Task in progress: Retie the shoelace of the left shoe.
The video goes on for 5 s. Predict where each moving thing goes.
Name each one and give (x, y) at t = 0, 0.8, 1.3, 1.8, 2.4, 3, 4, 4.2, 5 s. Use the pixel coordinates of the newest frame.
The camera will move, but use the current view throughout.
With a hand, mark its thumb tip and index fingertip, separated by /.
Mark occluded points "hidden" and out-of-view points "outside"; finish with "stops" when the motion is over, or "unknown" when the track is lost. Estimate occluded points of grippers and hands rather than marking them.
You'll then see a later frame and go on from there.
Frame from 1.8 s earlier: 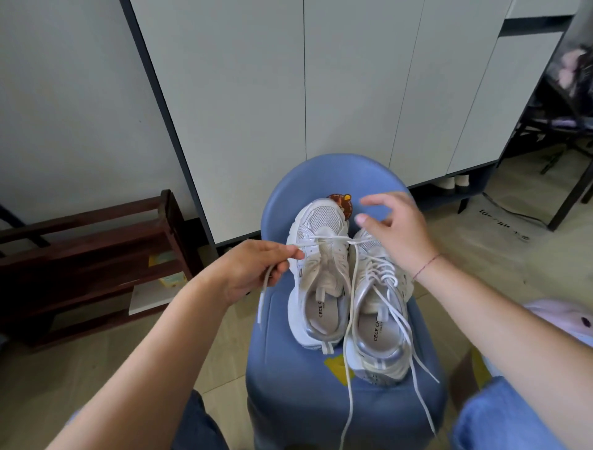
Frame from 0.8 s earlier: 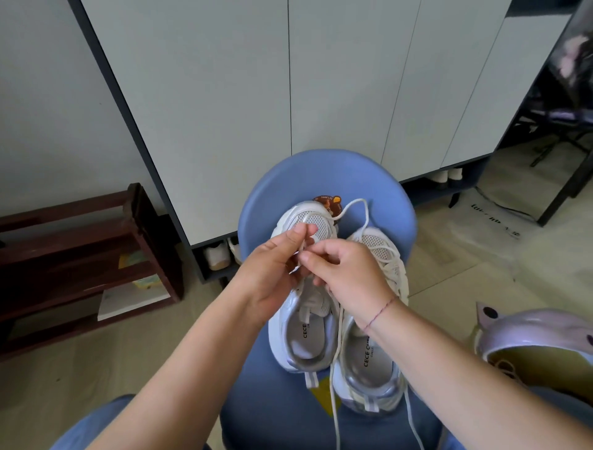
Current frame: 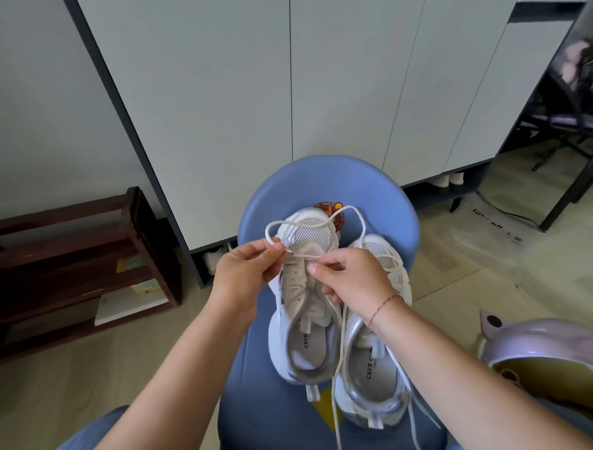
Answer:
white shoelace: (301, 225) (299, 237) (300, 238) (300, 240) (305, 241) (306, 258) (306, 262) (317, 263) (307, 263)
left hand: (280, 246)/(282, 243) (284, 266)/(288, 268) (284, 266)/(283, 272) (292, 270)/(293, 273) (286, 279)/(280, 271) (296, 282)/(293, 270) (294, 278)/(293, 264) stops
right hand: (309, 262)/(308, 268) (300, 279)/(311, 277) (300, 274)/(291, 269) (309, 272)/(297, 267) (314, 270)/(307, 274) (314, 272)/(309, 277) (301, 275)/(303, 278) (339, 263)/(341, 268) (308, 270)/(309, 275)

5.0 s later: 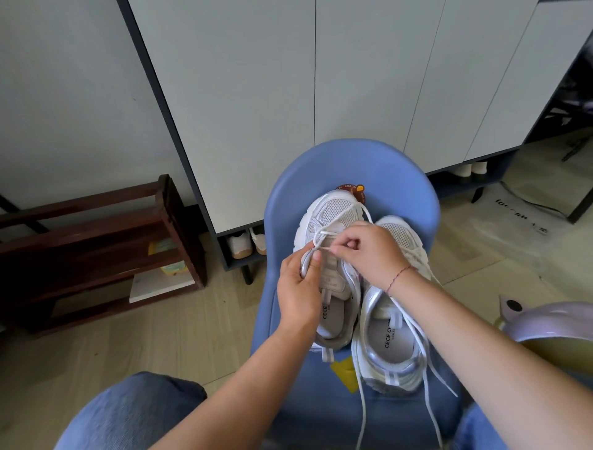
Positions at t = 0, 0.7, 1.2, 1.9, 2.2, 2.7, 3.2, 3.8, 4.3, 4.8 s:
white shoelace: (330, 239) (328, 239) (344, 253) (338, 240) (340, 239) (346, 240) (330, 247) (352, 272) (344, 247) (362, 231)
left hand: (319, 250)/(319, 241) (320, 250)/(319, 240) (321, 250)/(321, 240) (323, 250)/(322, 239) (323, 251)/(323, 240) (325, 252)/(323, 240) (316, 249)/(319, 239) (329, 252)/(319, 238) (330, 255)/(319, 238) (372, 247)/(371, 227)
right hand: (331, 247)/(332, 251) (326, 246)/(325, 241) (365, 262)/(370, 261) (342, 240)/(339, 233) (347, 238)/(353, 234) (369, 227)/(375, 225) (333, 254)/(340, 259) (369, 263)/(370, 285) (355, 241)/(383, 256) (371, 225)/(352, 229)

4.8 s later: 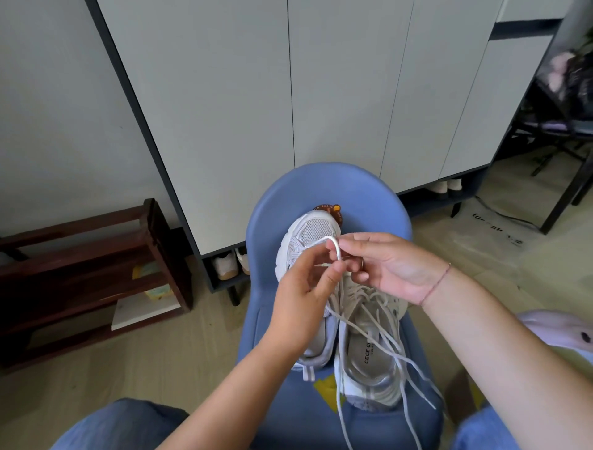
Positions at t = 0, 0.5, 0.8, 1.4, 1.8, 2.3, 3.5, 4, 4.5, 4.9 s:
white shoelace: (334, 249) (300, 262) (326, 236) (327, 264) (321, 264) (343, 270) (337, 250) (329, 251) stops
left hand: (343, 263)/(342, 245) (284, 236)/(293, 228) (324, 253)/(340, 254) (311, 265)/(323, 274) (330, 265)/(330, 280) (325, 257)/(336, 259) (322, 261)/(324, 259) (316, 265)/(333, 259) (321, 267)/(335, 259) (327, 272)/(334, 259)
right hand: (340, 243)/(325, 247) (316, 287)/(311, 280) (342, 226)/(338, 227) (408, 230)/(408, 238) (321, 263)/(317, 268) (407, 216)/(406, 230) (344, 251)/(345, 254) (337, 259)/(337, 264) (333, 259)/(333, 264) (340, 261)/(339, 256)

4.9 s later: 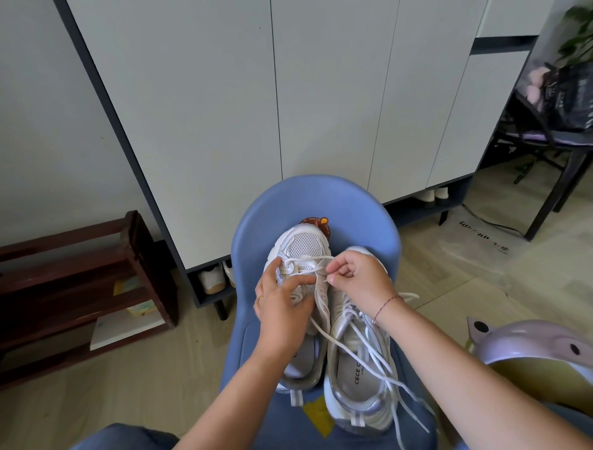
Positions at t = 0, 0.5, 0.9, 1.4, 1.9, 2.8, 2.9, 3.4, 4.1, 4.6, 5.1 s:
white shoelace: (317, 267) (314, 270) (311, 271) (303, 270) (287, 276) (306, 272) (305, 272) (288, 273) (307, 276) (296, 274) (304, 284)
left hand: (315, 289)/(321, 276) (311, 287)/(317, 277) (304, 277)/(309, 281) (300, 275)/(304, 282) (225, 272)/(229, 271) (311, 285)/(309, 290) (307, 281)/(301, 293) (214, 257)/(214, 266) (310, 282)/(309, 285) (268, 263)/(277, 275) (303, 287)/(296, 283)
right hand: (328, 276)/(327, 272) (311, 278)/(316, 276) (333, 286)/(327, 275) (299, 299)/(318, 268) (316, 292)/(333, 273) (313, 293)/(326, 278) (314, 292)/(327, 277) (316, 293)/(338, 252) (313, 292)/(329, 258) (316, 292)/(334, 257) (313, 295)/(326, 281)

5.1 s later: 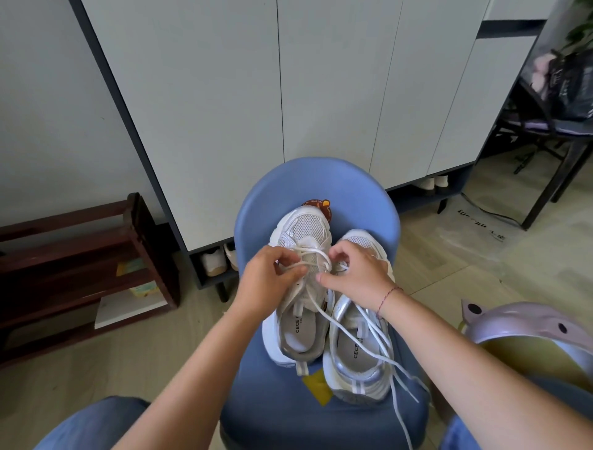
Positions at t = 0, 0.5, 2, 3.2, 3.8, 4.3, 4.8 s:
white shoelace: (306, 263) (303, 259) (302, 256) (295, 261) (300, 264) (294, 270) (292, 264)
left hand: (305, 265)/(299, 261) (286, 257)/(286, 269) (292, 255)/(290, 269) (262, 258)/(268, 266) (278, 267)/(270, 261) (294, 274)/(307, 292) (278, 267)/(287, 285)
right hand: (314, 273)/(327, 260) (316, 274)/(324, 254) (323, 263)/(320, 253) (319, 264)/(331, 256) (310, 268)/(321, 263) (291, 266)/(291, 279) (293, 258)/(287, 278)

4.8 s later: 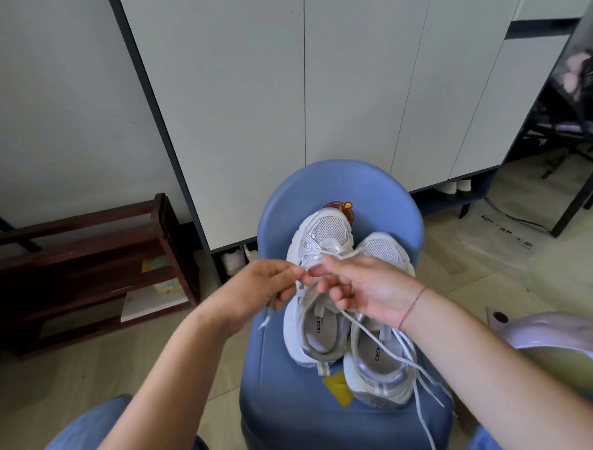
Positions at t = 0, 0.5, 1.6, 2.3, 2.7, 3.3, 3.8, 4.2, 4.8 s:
white shoelace: (317, 264) (325, 258) (308, 246) (312, 242) (313, 239) (312, 239) (310, 238) (311, 243) (311, 244)
left hand: (303, 266)/(311, 285) (312, 264)/(326, 280) (302, 262)/(307, 267) (301, 251)/(305, 255) (308, 249)/(311, 255) (307, 249)/(312, 258) (301, 245)/(307, 251) (308, 255)/(309, 261) (304, 261)/(305, 267)
right hand: (319, 258)/(312, 278) (339, 245)/(336, 254) (318, 275)/(314, 270) (317, 280)/(313, 267) (317, 280)/(310, 269) (318, 281)/(311, 269) (321, 281)/(313, 272) (316, 277)/(312, 271) (317, 277)/(313, 271)

